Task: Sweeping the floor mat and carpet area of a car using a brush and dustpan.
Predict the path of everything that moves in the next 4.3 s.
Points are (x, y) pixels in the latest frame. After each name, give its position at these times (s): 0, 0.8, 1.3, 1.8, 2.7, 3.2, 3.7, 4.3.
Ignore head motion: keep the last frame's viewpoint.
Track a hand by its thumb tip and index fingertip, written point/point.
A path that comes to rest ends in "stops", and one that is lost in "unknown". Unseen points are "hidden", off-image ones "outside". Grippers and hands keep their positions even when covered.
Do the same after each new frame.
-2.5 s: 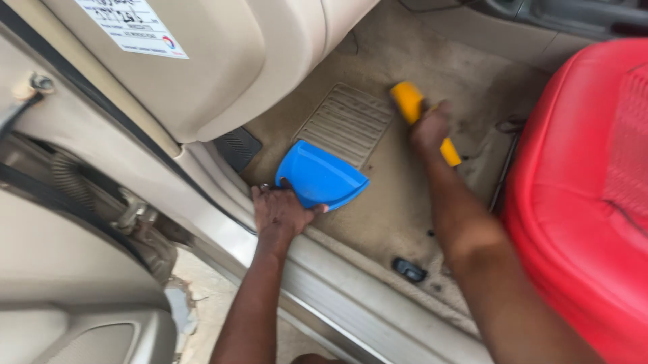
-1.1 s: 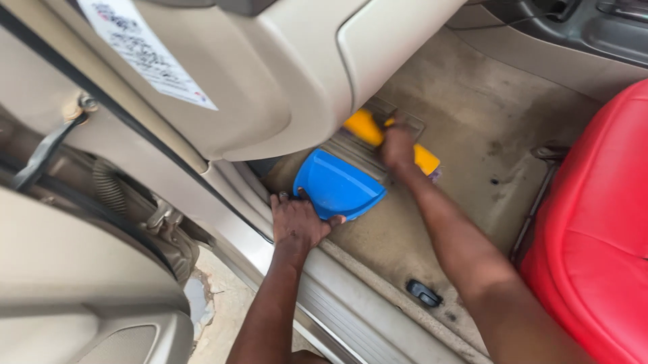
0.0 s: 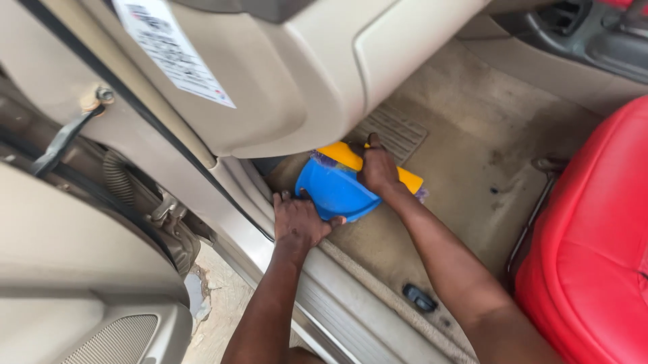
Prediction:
yellow brush with purple and yellow bristles: (371, 169) (393, 158) (405, 130) (425, 131) (412, 132) (425, 119) hidden hidden
left hand: (347, 220)/(302, 198) (347, 216)/(299, 193) (347, 213)/(300, 199) (343, 210)/(296, 188) (346, 218)/(299, 197) (341, 208)/(296, 190) (342, 209)/(298, 198) (349, 206)/(306, 197)
right hand: (371, 159)/(370, 131) (377, 153)/(375, 133) (381, 136)/(381, 119) (394, 122)/(399, 114) (388, 120)/(394, 114) (376, 133)/(382, 121) (361, 157)/(368, 140) (318, 124)/(324, 101)

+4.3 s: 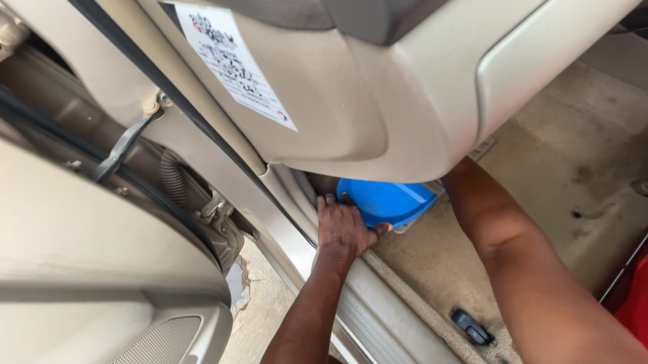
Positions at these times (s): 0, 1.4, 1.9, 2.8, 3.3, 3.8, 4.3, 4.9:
blue plastic dustpan: (386, 200) (407, 221) (418, 240) (423, 250) (427, 250) (433, 247) (431, 253) (437, 249)
yellow brush with purple and yellow bristles: hidden (396, 120) (400, 119) (404, 142) (393, 131) (383, 139) (376, 144) (386, 149)
left hand: (392, 224)/(345, 207) (398, 269)/(391, 259) (438, 298)/(441, 283) (460, 307)/(453, 299) (465, 311)/(456, 303) (474, 305)/(463, 300) stops
right hand: (362, 127)/(370, 101) (381, 136)/(380, 102) (388, 120)/(387, 102) (402, 149)/(385, 137) (393, 138)/(373, 121) (391, 146)/(376, 132) (359, 154)/(341, 146) (372, 155)/(353, 150)

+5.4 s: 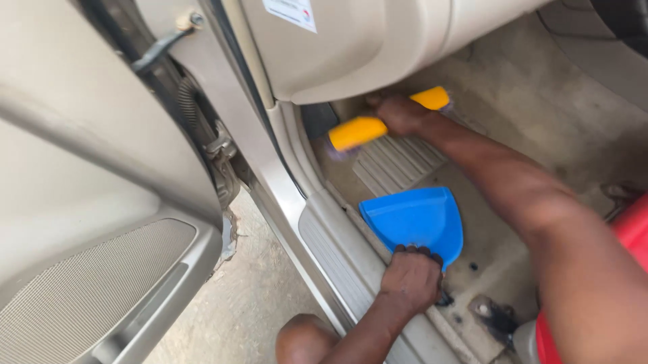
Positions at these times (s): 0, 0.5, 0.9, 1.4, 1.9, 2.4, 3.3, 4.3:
blue plastic dustpan: (414, 223) (417, 223) (419, 222) (421, 234) (434, 231) stops
yellow brush with purple and yellow bristles: (390, 119) (425, 150) (457, 146) (454, 138) (451, 149) (413, 104) (441, 144) (420, 155)
left hand: (443, 276)/(435, 272) (444, 275)/(435, 270) (446, 276)/(438, 270) (443, 291)/(443, 283) (460, 286)/(451, 278) (455, 282)/(452, 271) (461, 275)/(456, 267) (466, 279)/(458, 272)
right hand: (383, 130)/(361, 125) (404, 163)/(393, 152) (460, 157)/(432, 135) (444, 155)/(436, 116) (450, 162)/(428, 134) (404, 113)/(397, 103) (439, 154)/(412, 141) (411, 161)/(400, 154)

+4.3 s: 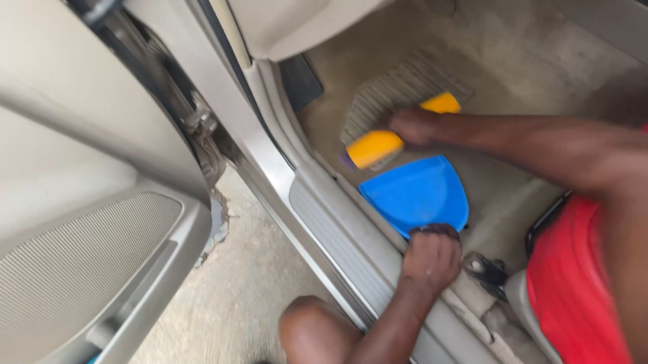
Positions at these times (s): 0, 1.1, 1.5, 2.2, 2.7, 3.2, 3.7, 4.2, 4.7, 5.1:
blue plastic dustpan: (417, 197) (413, 196) (409, 203) (412, 206) (414, 205) (416, 205) (421, 205) (420, 209) (412, 202) (428, 215)
yellow brush with purple and yellow bristles: (403, 129) (406, 94) (462, 87) (462, 158) (461, 65) (473, 132) (453, 46) (457, 58) (440, 60) (442, 71)
left hand: (451, 244)/(443, 238) (447, 249)/(440, 243) (444, 251)/(439, 247) (439, 256)/(437, 260) (439, 254)/(440, 256) (441, 253)/(441, 252) (444, 254)/(444, 254) (445, 253)/(443, 252) (439, 252)/(437, 251) (445, 263)/(444, 265)
right hand: (394, 136)/(384, 130) (398, 102)/(399, 95) (445, 102)/(435, 84) (456, 167)/(434, 141) (453, 74)/(446, 51) (467, 138)/(459, 126) (437, 39)/(441, 35) (437, 78)/(436, 66) (433, 69)/(431, 57) (437, 74)/(429, 57)

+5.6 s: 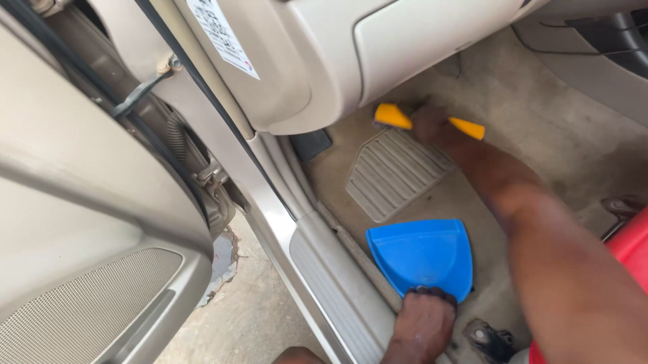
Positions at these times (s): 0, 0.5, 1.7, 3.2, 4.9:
blue plastic dustpan: (422, 258) (419, 254) (411, 255) (403, 236) (167, 334)
yellow brush with purple and yellow bristles: (429, 122) (413, 134) (445, 224) (470, 151) hidden
left hand: (441, 312)/(440, 313) (443, 305)/(444, 308) (431, 299)/(431, 300) (360, 245)/(353, 226) (158, 362)/outside
right hand: (419, 130)/(414, 117) (412, 146)/(395, 136) (444, 226)/(408, 203) (459, 156)/(470, 102) unknown

